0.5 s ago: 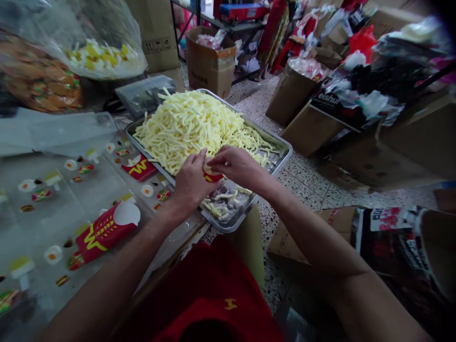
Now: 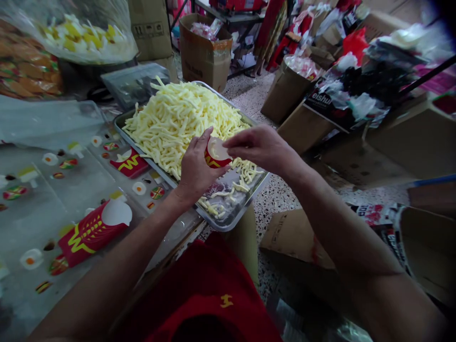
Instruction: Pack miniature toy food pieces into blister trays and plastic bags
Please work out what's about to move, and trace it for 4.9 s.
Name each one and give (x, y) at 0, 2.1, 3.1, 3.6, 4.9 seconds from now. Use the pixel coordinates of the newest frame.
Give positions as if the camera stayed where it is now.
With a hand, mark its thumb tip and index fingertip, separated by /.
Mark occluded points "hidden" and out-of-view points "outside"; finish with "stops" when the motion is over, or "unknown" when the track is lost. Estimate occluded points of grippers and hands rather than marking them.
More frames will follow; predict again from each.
red toy fry carton: (217, 154) (209, 143) (187, 145) (193, 172) (163, 170)
left hand: (228, 166)/(216, 127) (217, 153)/(208, 122) (204, 160)/(186, 124) (201, 184)/(192, 150) (182, 182)/(164, 146)
right hand: (228, 154)/(222, 153) (211, 136)/(210, 140) (226, 162)/(215, 166) (216, 167)/(214, 167) (205, 178)/(207, 182)

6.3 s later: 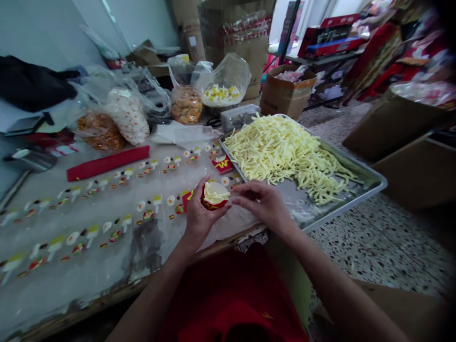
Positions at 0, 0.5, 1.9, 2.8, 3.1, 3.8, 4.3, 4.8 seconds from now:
red toy fry carton: (214, 196) (206, 205) (197, 172) (197, 169) stops
red toy fry carton: hidden hidden hidden (207, 193) (236, 187) (272, 184) stops
left hand: (231, 204)/(210, 177) (218, 217)/(205, 188) (199, 180)/(198, 166) (207, 202)/(210, 180) (232, 199)/(232, 171) (272, 193)/(278, 166) (273, 196)/(275, 170) (274, 195)/(274, 168)
right hand: (232, 196)/(230, 193) (206, 212)/(203, 209) (201, 168)/(198, 168) (210, 191)/(209, 195) (242, 190)/(241, 193) (326, 198)/(325, 191) (312, 199)/(311, 197) (319, 191)/(314, 195)

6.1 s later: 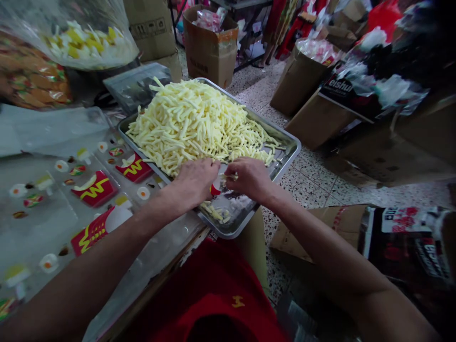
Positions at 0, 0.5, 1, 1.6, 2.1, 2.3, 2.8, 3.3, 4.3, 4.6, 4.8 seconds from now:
red toy fry carton: (214, 186) (197, 191) (191, 169) (188, 175) (201, 182) (214, 186) (218, 136) (184, 155) (177, 169) (184, 172) (177, 173)
left hand: (208, 189)/(215, 171) (209, 195)/(209, 173) (209, 181)/(189, 144) (203, 188)/(189, 151) (214, 194)/(205, 158) (217, 195)/(217, 164) (226, 150)/(220, 117) (201, 167)/(183, 133) (194, 183)/(177, 144) (199, 188)/(185, 149) (194, 186)/(180, 147)
right hand: (229, 180)/(226, 178) (208, 184)/(204, 177) (242, 159)/(235, 152) (248, 163)/(244, 166) (242, 188)/(241, 190) (239, 179)/(237, 178) (215, 140)/(214, 146) (228, 169)/(224, 171) (219, 173)/(215, 174) (225, 185)/(221, 190) (224, 182)/(214, 184)

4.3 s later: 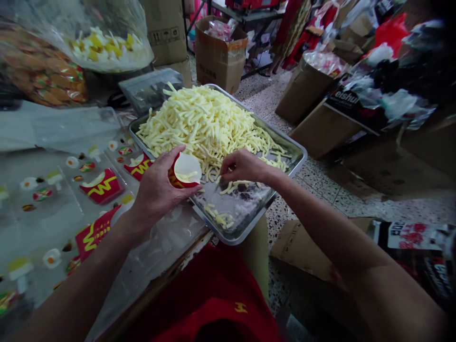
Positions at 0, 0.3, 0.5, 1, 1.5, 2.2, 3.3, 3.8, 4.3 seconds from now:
red toy fry carton: (185, 172) (192, 175) (186, 175) (192, 178) (200, 187) (211, 184) (140, 209) outside outside
left hand: (201, 186)/(188, 148) (205, 191)/(195, 152) (201, 190)/(190, 150) (205, 193)/(195, 154) (211, 202)/(204, 165) (218, 192)/(210, 161) (169, 216)/(134, 178) outside outside
right hand: (225, 177)/(221, 178) (230, 190)/(226, 194) (230, 187)/(219, 188) (247, 183)/(246, 181) (240, 192)/(219, 180) (216, 177)/(223, 182) (153, 206)/(152, 202) unknown

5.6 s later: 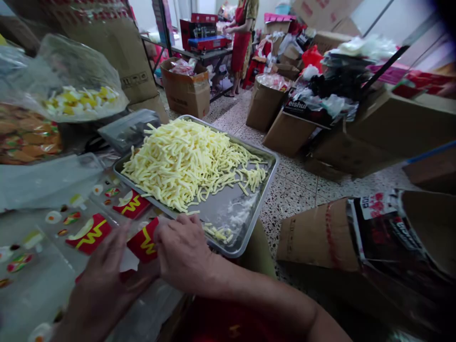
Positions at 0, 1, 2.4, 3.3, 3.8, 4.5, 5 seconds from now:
red toy fry carton: (145, 242) (184, 211) (229, 191) (209, 176) (193, 194) (205, 200) (215, 209)
left hand: (152, 258)/(137, 220) (194, 219)/(180, 191) (229, 201)/(222, 181) (225, 189)/(206, 161) (210, 205)/(189, 174) (216, 212)/(201, 187) (218, 219)/(209, 200)
right hand: (159, 249)/(162, 246) (242, 173)/(241, 175) (236, 188)/(235, 188) (228, 182)/(225, 179) (224, 192)/(223, 192) (238, 185)/(237, 186) (231, 197)/(230, 199)

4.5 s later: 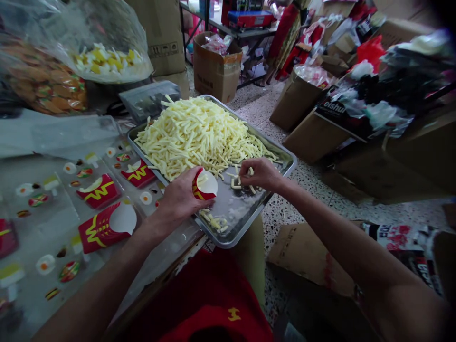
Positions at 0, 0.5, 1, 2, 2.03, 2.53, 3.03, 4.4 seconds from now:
red toy fry carton: (204, 185) (213, 197) (215, 191) (198, 182) (196, 183) (195, 186) (197, 191) (213, 191)
left hand: (213, 200)/(204, 171) (214, 207)/(209, 186) (224, 197)/(225, 184) (207, 195)/(199, 166) (206, 195)/(197, 166) (202, 198)/(195, 170) (202, 203)/(199, 173) (222, 204)/(214, 175)
right hand: (243, 178)/(241, 179) (232, 188)/(231, 191) unknown

